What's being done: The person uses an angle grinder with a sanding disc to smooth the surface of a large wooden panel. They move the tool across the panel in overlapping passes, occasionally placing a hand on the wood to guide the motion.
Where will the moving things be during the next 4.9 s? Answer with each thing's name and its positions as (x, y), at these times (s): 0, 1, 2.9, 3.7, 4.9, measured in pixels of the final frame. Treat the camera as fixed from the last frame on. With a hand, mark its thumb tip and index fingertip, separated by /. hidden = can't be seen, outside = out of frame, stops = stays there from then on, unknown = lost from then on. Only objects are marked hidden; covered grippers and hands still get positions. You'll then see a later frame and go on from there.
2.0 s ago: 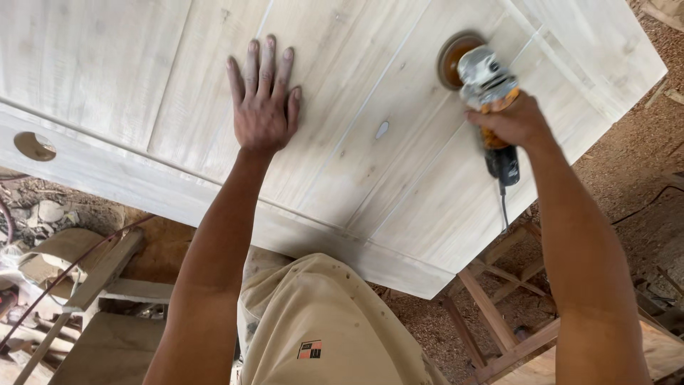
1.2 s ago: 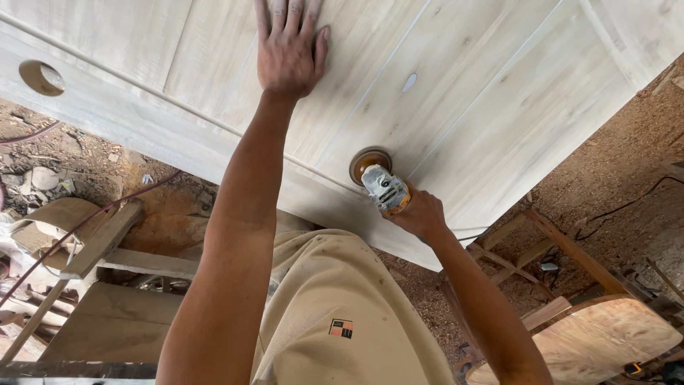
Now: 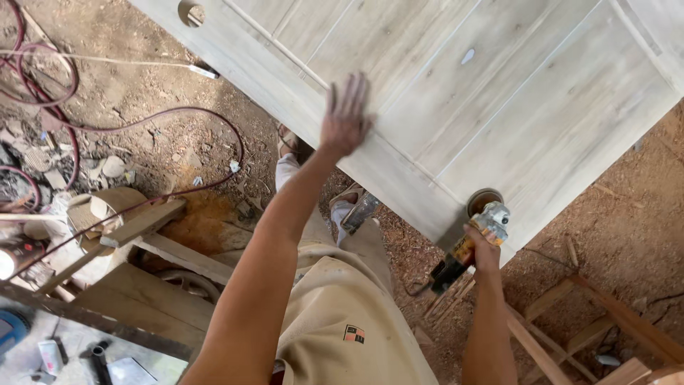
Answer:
orange and black angle grinder with sanding disc: (474, 240) (413, 178) (334, 149) (313, 137) (482, 171)
left hand: (375, 115)/(368, 83) (306, 26)/outside (304, 13)/outside (290, 14)/outside (380, 73)/(378, 32)
right hand: (465, 222)/(472, 222) (391, 171)/(411, 173) (311, 155)/(338, 152) (294, 145)/(321, 148) (463, 167)/(474, 168)

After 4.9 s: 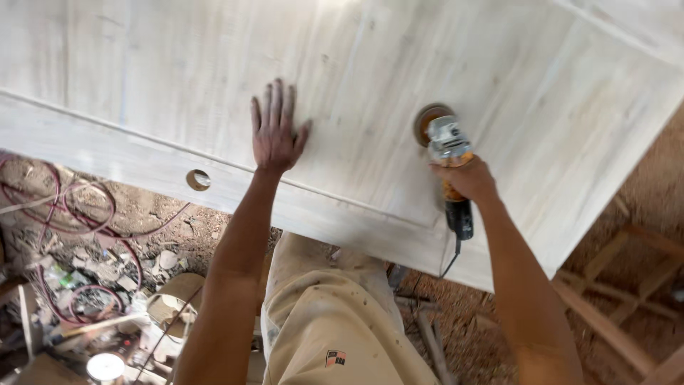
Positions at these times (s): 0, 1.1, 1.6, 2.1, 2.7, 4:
orange and black angle grinder with sanding disc: (454, 163) (335, 61) (359, 50) (326, 105) (329, 32) (335, 170)
left hand: (307, 118)/(288, 84) (217, 99)/(201, 69) (113, 42)/(83, 23) (164, 29)/(138, 13) (186, 23)/outside (185, 13)/outside
right hand: (432, 167)/(448, 161) (320, 89)/(346, 77) (339, 71)/(366, 61) (313, 127)/(334, 99) (307, 54)/(328, 39) (322, 184)/(340, 147)

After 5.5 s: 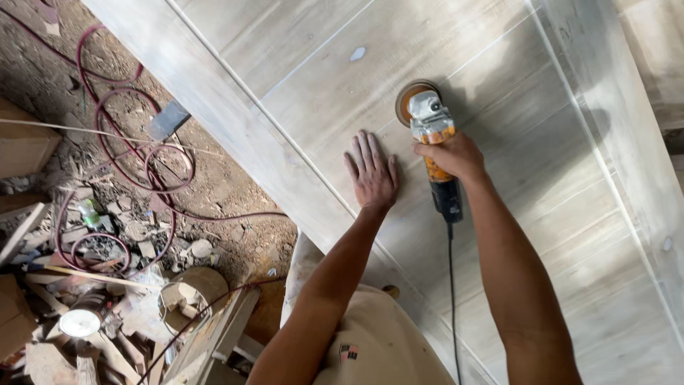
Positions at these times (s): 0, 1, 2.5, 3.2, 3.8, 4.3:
orange and black angle grinder with sanding disc: (435, 143) (423, 232) (424, 346) (537, 283) (553, 274) (550, 284)
left hand: (394, 161)/(372, 138) (278, 100)/(260, 64) (410, 214)/(422, 186) (466, 181)/(481, 153) (465, 183)/(477, 154) (469, 180)/(483, 151)
right hand: (417, 148)/(426, 138) (404, 229)/(417, 231) (419, 336)/(418, 339) (524, 274)/(530, 278) (540, 264)/(544, 267) (536, 273)/(537, 272)

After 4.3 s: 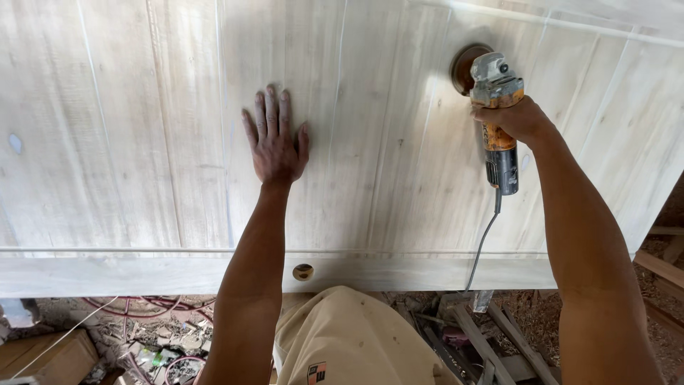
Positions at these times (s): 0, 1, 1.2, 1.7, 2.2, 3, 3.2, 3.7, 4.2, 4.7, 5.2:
orange and black angle grinder with sanding disc: (497, 111) (400, 5) outside outside outside outside outside (162, 5) (185, 61) outside outside
left hand: (305, 120)/(282, 87) (299, 107)/(271, 71) (297, 101)/(267, 66) (314, 105)/(296, 76) outside outside outside outside (77, 90)/(94, 80) outside outside
right hand: (470, 118)/(479, 111) (375, 25)/(386, 9) outside outside (49, 11)/outside outside outside (146, 24)/(170, 13) (159, 67)/(176, 53) outside outside

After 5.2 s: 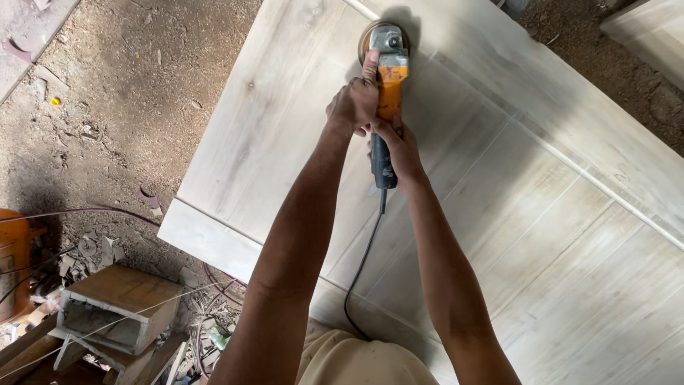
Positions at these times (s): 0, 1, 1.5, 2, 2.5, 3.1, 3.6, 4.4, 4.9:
orange and black angle grinder with sanding disc: (389, 95) (431, 131) (391, 87) (425, 132) (491, 170) (502, 198) (374, 108) (448, 178) (527, 248)
left hand: (376, 54)/(367, 97) (432, 89)/(424, 120) (374, 40)/(376, 88) (412, 94)/(406, 136) (489, 139)/(473, 168) (527, 175)/(489, 201) (365, 68)/(369, 95) (455, 150)/(429, 179) (541, 227)/(504, 238)
right hand: (375, 117)/(373, 120) (421, 151)/(415, 158) (380, 111)/(379, 118) (415, 154)/(413, 159) (482, 193)/(472, 195) (491, 210)/(476, 207) (359, 127)/(361, 137) (437, 202)/(427, 202) (513, 264)/(499, 265)

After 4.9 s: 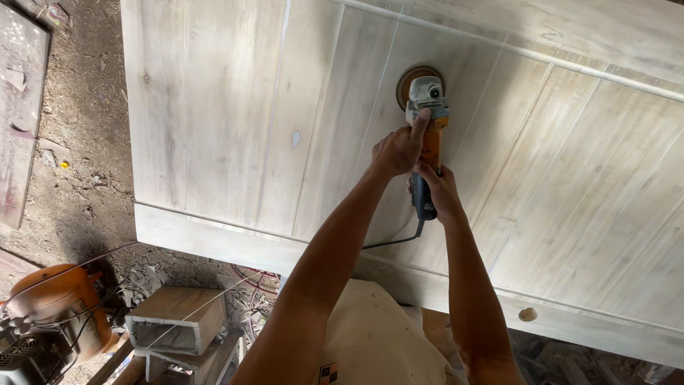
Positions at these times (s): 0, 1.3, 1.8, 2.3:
orange and black angle grinder with sanding disc: (429, 138) (354, 154) (367, 248) (461, 258)
left hand: (422, 111)/(417, 141) (341, 130)/(348, 157) (356, 238)/(360, 247) (470, 256)/(442, 253)
right hand: (417, 160)/(414, 168) (345, 177)/(347, 182) (361, 273)/(370, 255) (455, 260)/(482, 246)

